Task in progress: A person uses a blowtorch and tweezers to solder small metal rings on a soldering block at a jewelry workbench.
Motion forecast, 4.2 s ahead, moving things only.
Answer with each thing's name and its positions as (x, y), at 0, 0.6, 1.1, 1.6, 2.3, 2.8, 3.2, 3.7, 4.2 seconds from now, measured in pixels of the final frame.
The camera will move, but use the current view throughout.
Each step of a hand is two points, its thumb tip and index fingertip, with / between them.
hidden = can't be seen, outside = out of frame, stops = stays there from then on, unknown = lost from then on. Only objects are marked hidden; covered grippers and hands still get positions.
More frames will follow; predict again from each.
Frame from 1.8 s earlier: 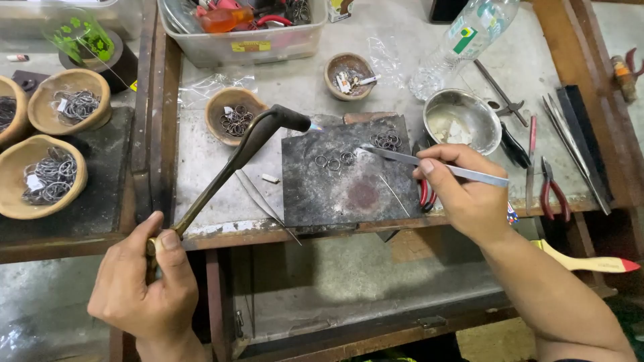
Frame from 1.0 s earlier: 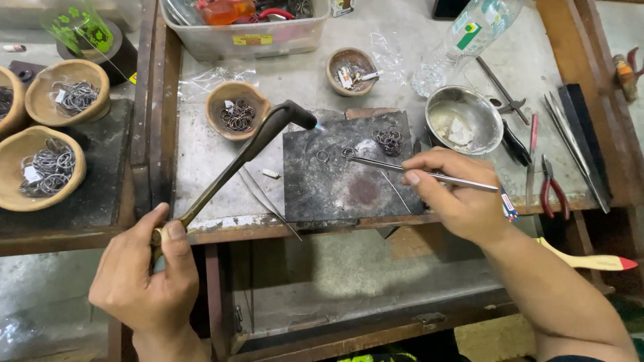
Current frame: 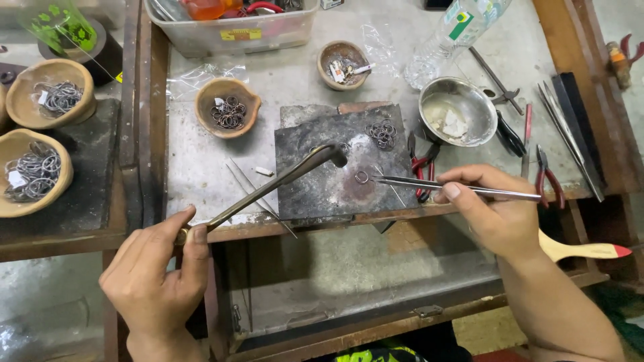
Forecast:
brass blowtorch: (257, 194) (260, 198) (258, 197) (255, 197) (264, 205) (260, 199) (259, 201) (259, 201) (268, 206)
steel tweezers: (455, 188) (444, 194) (452, 198) (444, 209) (439, 213) (434, 212) stops
right hand: (449, 186)/(440, 178) (431, 194)/(424, 185) (447, 198)/(436, 189) (438, 214)/(439, 206) (431, 212)/(434, 209) (429, 213)/(429, 208) (426, 215)/(426, 211) stops

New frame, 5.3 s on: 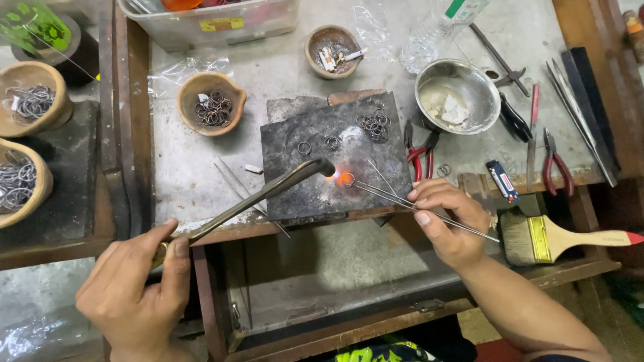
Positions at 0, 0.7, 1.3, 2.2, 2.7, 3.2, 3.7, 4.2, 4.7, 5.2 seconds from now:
brass blowtorch: (241, 206) (238, 203) (243, 207) (237, 209) (237, 210) (203, 202) (234, 209) (237, 207) (233, 208) (238, 210)
left hand: (179, 236)/(174, 225) (172, 235)/(168, 226) (177, 238)/(173, 227) (166, 244)/(164, 230) (164, 245)/(162, 231) (132, 246)/(131, 229) (163, 244)/(162, 230) (167, 241)/(166, 229) (163, 241)/(163, 229) (167, 244)/(165, 232)

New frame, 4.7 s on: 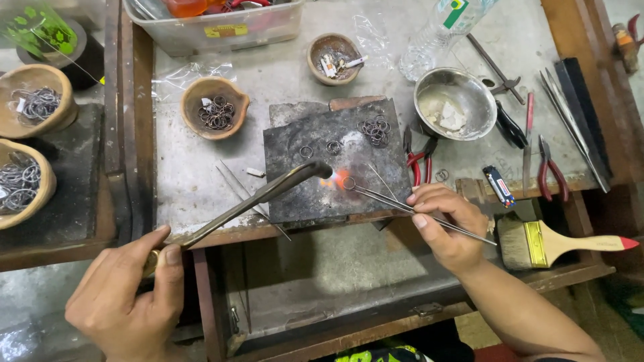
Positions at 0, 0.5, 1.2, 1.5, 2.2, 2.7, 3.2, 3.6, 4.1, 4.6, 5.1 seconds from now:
brass blowtorch: (238, 209) (242, 212) (242, 209) (243, 202) (246, 201) (253, 219) (213, 206) (267, 234) (268, 239) (265, 236) (249, 230)
steel tweezers: (427, 215) (426, 215) (426, 215) (427, 215) (426, 215) (444, 208) (442, 211) (448, 200) (443, 205) stops
thin solder wire: (384, 184) (384, 184) (384, 184) (384, 184) (384, 184) (384, 184) (389, 190) (388, 202) (386, 208) (383, 208) (380, 208)
left hand: (169, 241)/(168, 230) (173, 244)/(170, 233) (174, 241)/(171, 230) (180, 234)/(175, 227) (185, 232)/(182, 225) (183, 250)/(180, 234) (141, 259)/(134, 239) (199, 280)/(190, 253) (203, 280)/(188, 259) (200, 273)/(187, 256) (191, 272)/(176, 257)
right hand: (417, 217)/(417, 211) (416, 217)/(416, 211) (416, 217)/(418, 211) (416, 216)/(417, 212) (417, 216)/(417, 210) (435, 207)/(435, 201) (433, 207)/(434, 203) (445, 199)/(437, 193) (440, 207)/(434, 199) stops

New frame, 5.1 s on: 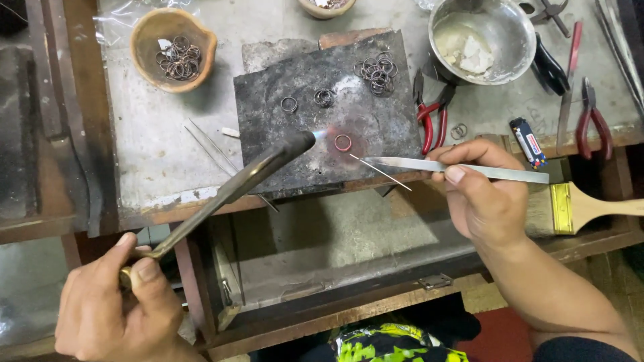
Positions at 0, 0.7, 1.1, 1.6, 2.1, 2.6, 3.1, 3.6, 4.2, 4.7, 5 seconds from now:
brass blowtorch: (218, 202) (208, 197) (227, 202) (239, 210) (244, 211) (247, 216) (244, 208) (230, 201) (228, 198) (245, 209) (246, 209)
steel tweezers: (456, 169) (454, 169) (453, 168) (453, 168) (453, 167) (452, 168) (451, 167) (460, 166) (438, 186) stops
thin solder wire: (380, 172) (378, 171) (377, 171) (376, 170) (376, 169) (377, 169) (376, 170) (382, 139) stops
left hand: (141, 257)/(128, 237) (128, 256)/(119, 236) (143, 251)/(132, 234) (155, 254)/(141, 236) (163, 251)/(149, 233) (165, 254)/(153, 236) (160, 251)/(148, 234) (145, 252)/(137, 234) (141, 248)/(138, 231) (163, 250)/(153, 232) (165, 253)/(154, 233)
right hand: (451, 171)/(445, 162) (446, 170)/(442, 161) (446, 171)/(443, 162) (446, 171)/(444, 161) (445, 169)/(443, 160) (445, 170)/(443, 160) (445, 170)/(442, 160) (448, 162)/(453, 150) (430, 192)/(426, 182) stops

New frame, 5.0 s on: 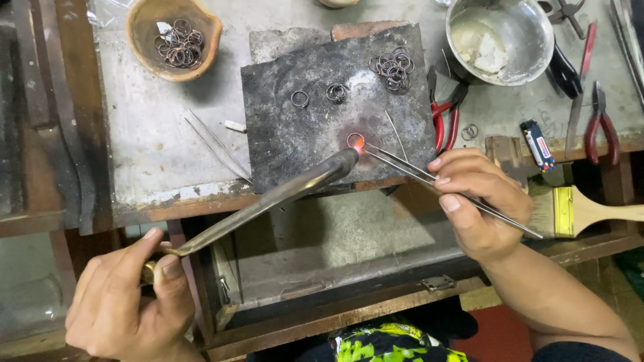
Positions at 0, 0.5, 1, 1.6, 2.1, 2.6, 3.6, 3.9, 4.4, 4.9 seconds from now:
brass blowtorch: (254, 209) (226, 200) (205, 200) (163, 197) (156, 191) (157, 185) (158, 181) (153, 179) (147, 174) (146, 172)
steel tweezers: (454, 191) (454, 191) (455, 190) (476, 159) (482, 135) (489, 153) (526, 138) (520, 117) (456, 132) (465, 131)
small metal ring: (355, 141) (355, 141) (355, 141) (355, 141) (363, 137) (378, 152) hidden hidden hidden hidden
left hand: (168, 256)/(155, 233) (133, 258)/(127, 236) (121, 261)/(112, 239) (85, 274)/(88, 246) (83, 265)/(86, 244) (87, 267)/(84, 240) (91, 259)/(87, 237) (91, 260)/(86, 237) (87, 258)/(86, 236) (81, 258)/(83, 236)
right hand: (445, 196)/(439, 188) (445, 195)/(440, 187) (446, 196)/(440, 186) (453, 161)/(449, 147) (470, 131)/(461, 124) (496, 151)/(481, 146) (506, 128)/(504, 112) (512, 111)/(506, 94) (442, 131)/(442, 117) (449, 128)/(445, 118)

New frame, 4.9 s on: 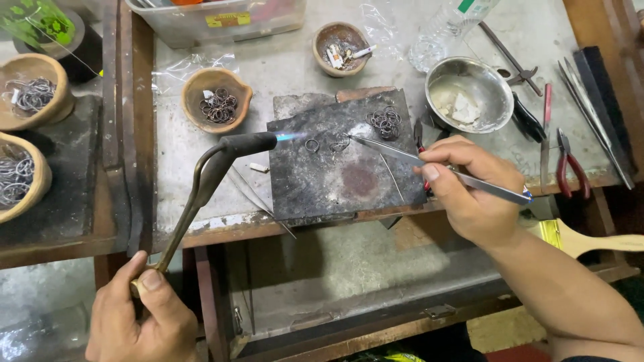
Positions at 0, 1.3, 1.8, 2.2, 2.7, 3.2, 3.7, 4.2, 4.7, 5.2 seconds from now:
brass blowtorch: (193, 203) (188, 200) (239, 208) (265, 212) (253, 205) (262, 213) (250, 217) (256, 221) (269, 222) (256, 207)
steel tweezers: (440, 168) (395, 159) (462, 194) (472, 209) (451, 207) (445, 209) (446, 212) (447, 208) (442, 203) (439, 203)
small metal ring: (312, 145) (312, 145) (362, 174) (366, 177) (364, 175) (361, 174) (360, 175) (354, 174) stops
small cluster of metal rings: (340, 144) hidden (360, 137) stops
left hand: (143, 269)/(140, 254) (137, 271)/(133, 256) (170, 264)/(171, 249) (206, 259)/(198, 244) (195, 257)/(188, 243) (203, 258)/(197, 243) (188, 264)/(182, 248) (194, 262)/(190, 248) (205, 258)/(202, 244) (198, 253)/(191, 242)
right hand: (427, 166)/(425, 159) (379, 159)/(377, 147) (433, 190)/(431, 182) (465, 212)/(464, 201) (449, 204)/(445, 199) (441, 212)/(437, 202) (439, 211)/(436, 204) (439, 211)/(438, 199) (435, 202)/(432, 197) (435, 207)/(434, 198)

